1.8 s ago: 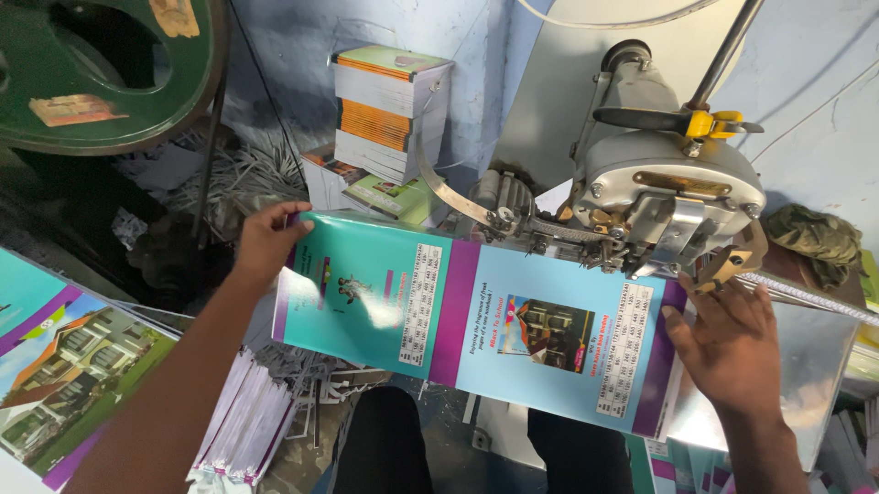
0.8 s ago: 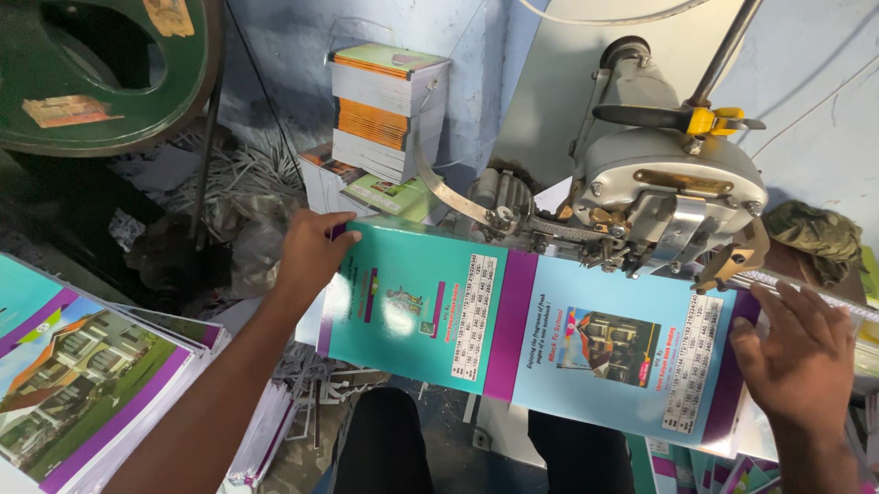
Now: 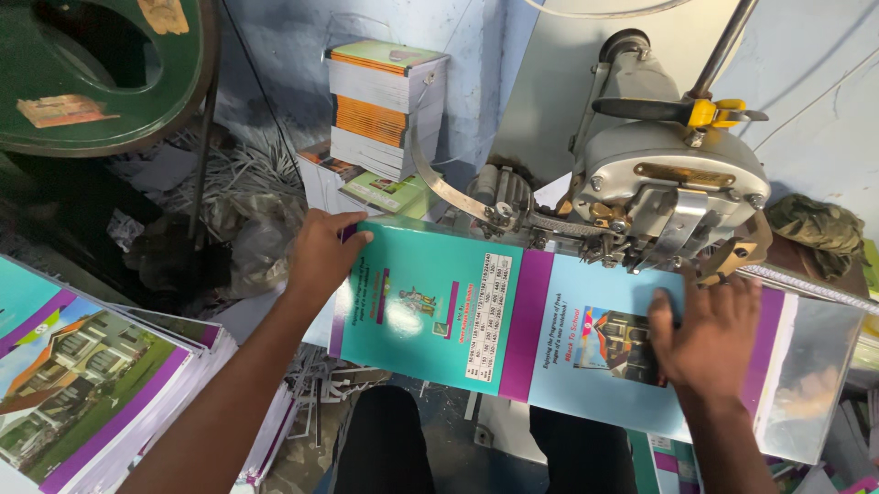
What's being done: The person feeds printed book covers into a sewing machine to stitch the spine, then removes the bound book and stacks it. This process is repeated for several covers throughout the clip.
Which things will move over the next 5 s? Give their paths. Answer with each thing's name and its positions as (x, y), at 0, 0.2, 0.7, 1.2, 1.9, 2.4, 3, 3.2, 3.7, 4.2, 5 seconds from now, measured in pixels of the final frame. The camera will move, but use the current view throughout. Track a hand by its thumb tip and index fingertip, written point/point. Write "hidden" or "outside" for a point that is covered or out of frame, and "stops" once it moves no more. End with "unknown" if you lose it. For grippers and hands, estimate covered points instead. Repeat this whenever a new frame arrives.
teal, blue and purple printed book: (533, 327) (544, 329) (565, 332) (572, 334) (613, 344) (651, 351) (662, 351) (674, 354) (709, 357) (730, 362) (775, 373)
left hand: (368, 238)/(363, 214) (378, 238)/(372, 215) (396, 243)/(391, 218) (401, 243)/(389, 213) (426, 262)/(429, 243) (460, 268)/(464, 250) (471, 270)/(474, 251) (479, 271)/(485, 254) (515, 285)/(521, 261) (529, 293)/(539, 265) (561, 304)/(571, 270)
right hand: (659, 298)/(689, 266) (636, 291)/(653, 261) (656, 297)/(674, 264) (663, 297)/(684, 264) (634, 290)/(665, 258) (640, 296)/(670, 261) (651, 293)/(686, 261) (648, 294)/(688, 259) (641, 294)/(660, 260) (660, 297)/(682, 263) (636, 298)/(652, 259)

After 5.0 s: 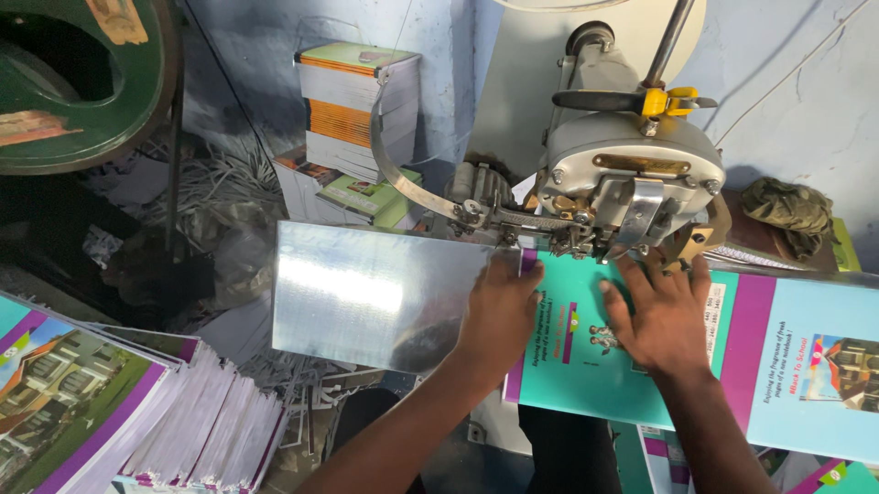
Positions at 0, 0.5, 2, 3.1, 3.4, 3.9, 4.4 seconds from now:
teal, blue and purple printed book: (742, 355) (772, 360) (809, 369) outside outside outside outside
left hand: (534, 297)/(542, 264) (558, 311)/(566, 268) (584, 322)/(594, 278) (673, 340)/(687, 291) (684, 339)/(702, 296) (675, 347)/(687, 297) (669, 347)/(682, 300)
right hand: (607, 288)/(622, 248) (619, 292)/(638, 254) (758, 348)/(750, 273) outside outside outside outside

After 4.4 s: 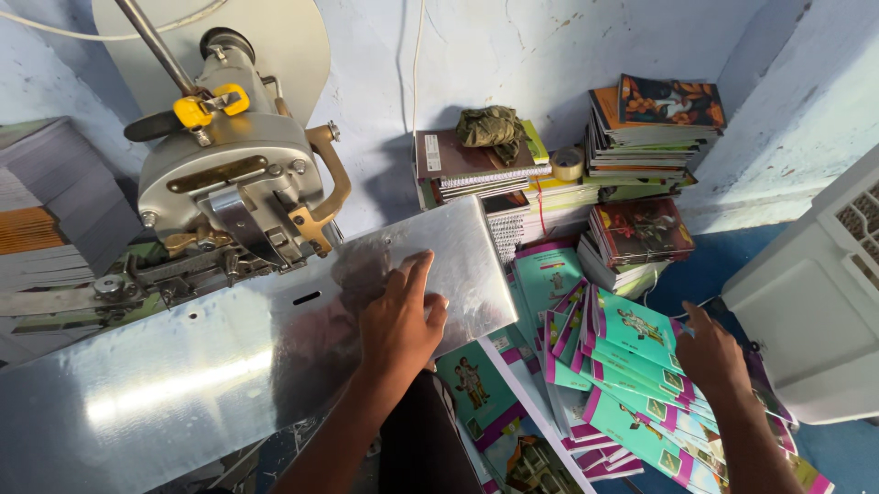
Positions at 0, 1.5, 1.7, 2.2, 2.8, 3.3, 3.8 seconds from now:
left hand: (440, 299)/(427, 254) (224, 387)/(217, 345) (184, 403)/(167, 363) outside/(65, 452) outside outside outside
right hand: (684, 334)/(690, 302) (269, 356)/(244, 322) (235, 363)/(195, 331) (143, 381)/(88, 357) (67, 419)/(22, 374) (67, 422)/(33, 372) outside

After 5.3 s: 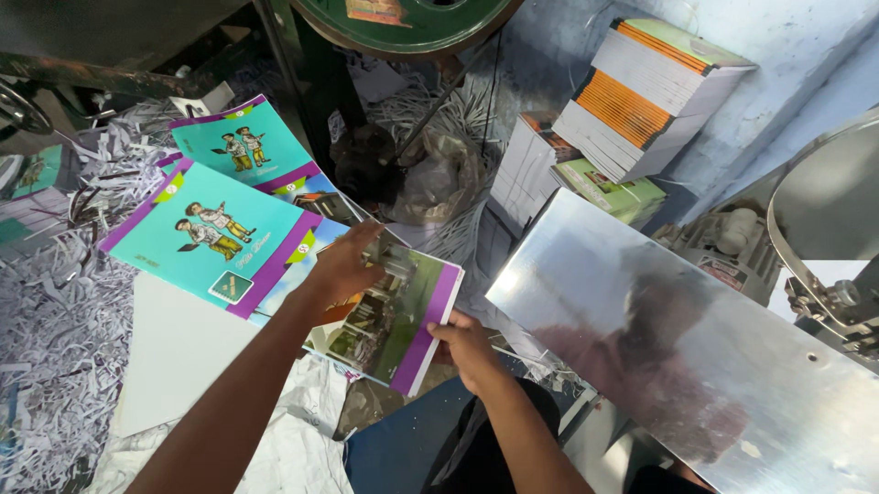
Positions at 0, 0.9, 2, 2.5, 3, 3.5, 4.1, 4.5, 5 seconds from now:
teal, blue and purple printed book: (286, 268) (285, 267) (351, 268) (448, 269) (477, 282) (490, 261) (487, 243) (467, 234) (457, 246)
left hand: (382, 272)/(382, 222) (377, 261)/(372, 242) (406, 226)/(407, 202) (363, 196)/(364, 180) (357, 196)/(338, 191) (294, 206)/(297, 204) (266, 182)/(269, 169) (258, 141)/(260, 128) (256, 128)/(258, 116)
right hand: (431, 325)/(425, 315) (428, 323)/(458, 282) (497, 323)/(480, 322) (647, 352)/(626, 340) (683, 372)/(661, 358) (693, 367)/(676, 357) (730, 342)/(688, 334) (776, 331)/(737, 330) (777, 326)/(753, 301)

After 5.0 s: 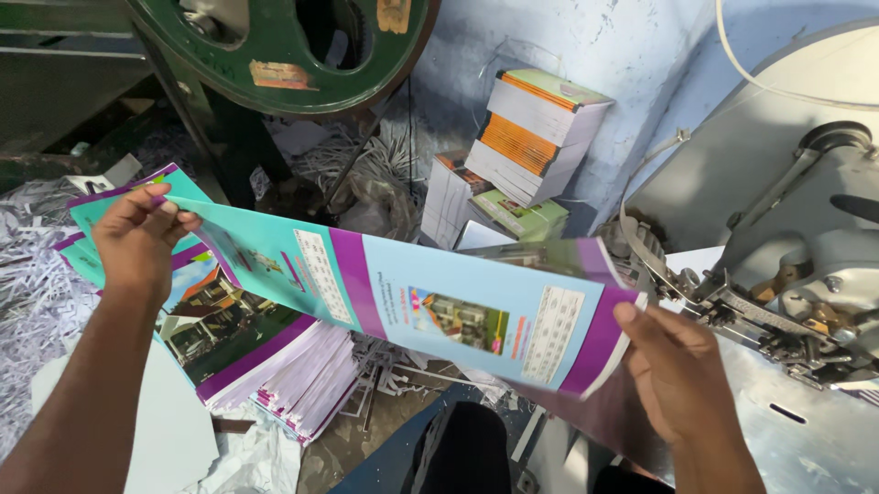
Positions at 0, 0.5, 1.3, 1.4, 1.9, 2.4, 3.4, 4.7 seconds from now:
teal, blue and purple printed book: (371, 288) (350, 262) (399, 251) (408, 254) (459, 292) (513, 323) (568, 345) (585, 355)
left hand: (167, 202)/(169, 191) (143, 160)/(144, 149) (246, 141)/(250, 127) (259, 146)/(264, 132) (336, 173)/(343, 161) (385, 197)/(392, 186) (424, 212)/(433, 202) (439, 221)/(442, 207)
right hand: (631, 315)/(615, 298) (603, 313)/(588, 294) (600, 308)/(584, 297) (604, 307)/(590, 297) (656, 344)/(670, 372) (738, 387)/(749, 423) (816, 422)/(840, 388) (842, 426)/(862, 391)

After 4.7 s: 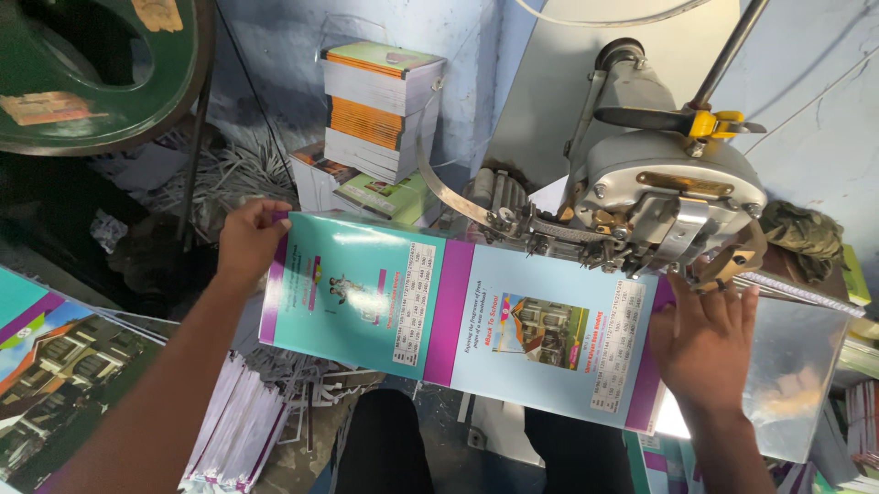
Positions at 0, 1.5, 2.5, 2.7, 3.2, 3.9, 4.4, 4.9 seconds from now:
teal, blue and purple printed book: (455, 317) (516, 330) (565, 337) (572, 338) (576, 340) (640, 349) (658, 354) (663, 353)
left hand: (287, 227)/(286, 211) (342, 237)/(341, 214) (384, 245)/(384, 224) (390, 246)/(389, 225) (394, 249)/(377, 217) (444, 266)/(447, 246) (462, 268)/(466, 253) (468, 268)/(470, 252)
right hand: (665, 309)/(673, 273) (700, 316)/(714, 286) (650, 312)/(666, 266) (656, 314)/(677, 269) (655, 309)/(685, 268) (645, 304)/(670, 265) (664, 307)/(694, 271) (665, 302)/(702, 274)

